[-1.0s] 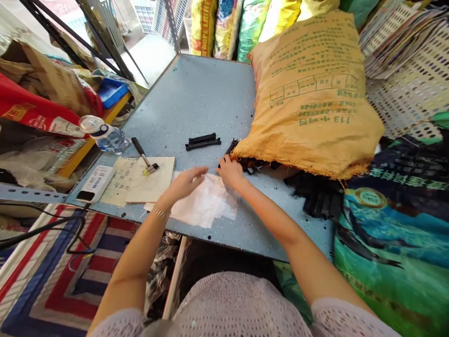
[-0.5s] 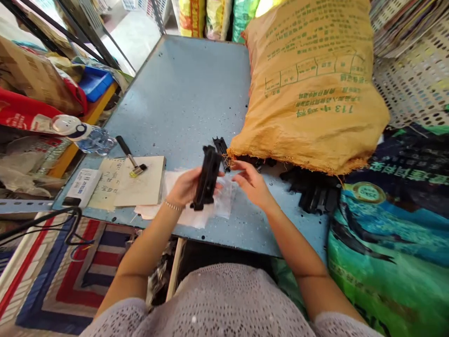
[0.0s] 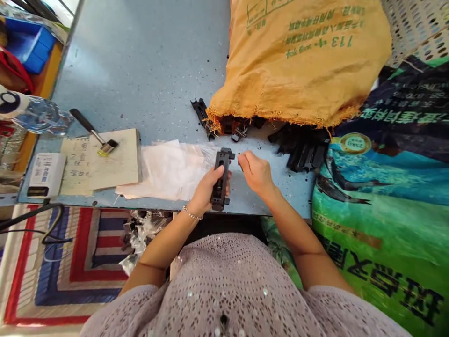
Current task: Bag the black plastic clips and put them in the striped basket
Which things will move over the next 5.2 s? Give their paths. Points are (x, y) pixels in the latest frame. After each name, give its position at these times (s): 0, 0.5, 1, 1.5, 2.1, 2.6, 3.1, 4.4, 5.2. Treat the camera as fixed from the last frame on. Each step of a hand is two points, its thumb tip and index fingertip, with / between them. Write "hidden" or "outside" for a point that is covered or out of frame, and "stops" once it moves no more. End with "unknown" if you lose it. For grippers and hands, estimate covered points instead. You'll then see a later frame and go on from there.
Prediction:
black plastic clip: (222, 179) (247, 175) (243, 206) (243, 206) (243, 206) hidden hidden hidden hidden
black plastic clip: hidden hidden (232, 167) (236, 166) (244, 187) (235, 178) hidden hidden hidden
black plastic clip: hidden hidden hidden hidden hidden (249, 161) (219, 171) hidden hidden
left hand: (223, 167)/(228, 167) (243, 193)/(237, 169) (238, 155)/(242, 158) (243, 154)/(244, 149) (243, 206)/(252, 180) (237, 181)/(229, 162) (224, 163)/(226, 157) (224, 177)/(241, 177) (224, 174)/(218, 161)
right hand: (234, 166)/(233, 171) (239, 127)/(245, 139) (246, 151)/(247, 158) (231, 190)/(237, 192) (257, 131)/(264, 119) (258, 163)/(243, 175) (228, 169)/(233, 174) (246, 167)/(246, 162) (271, 163)/(275, 160)

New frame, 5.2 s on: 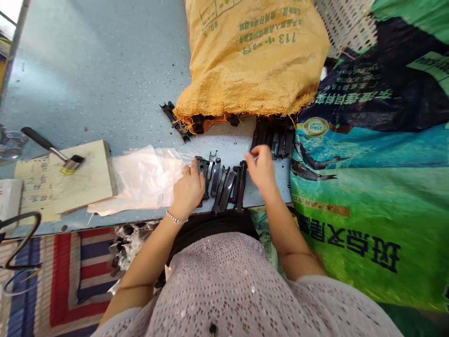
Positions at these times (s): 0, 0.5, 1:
black plastic clip: (262, 137) (223, 169) (194, 172)
left hand: (202, 171)/(195, 160) (200, 166)/(215, 154) (206, 180)/(184, 152)
right hand: (246, 154)/(250, 151) (231, 168)/(222, 172) (199, 158)/(204, 174)

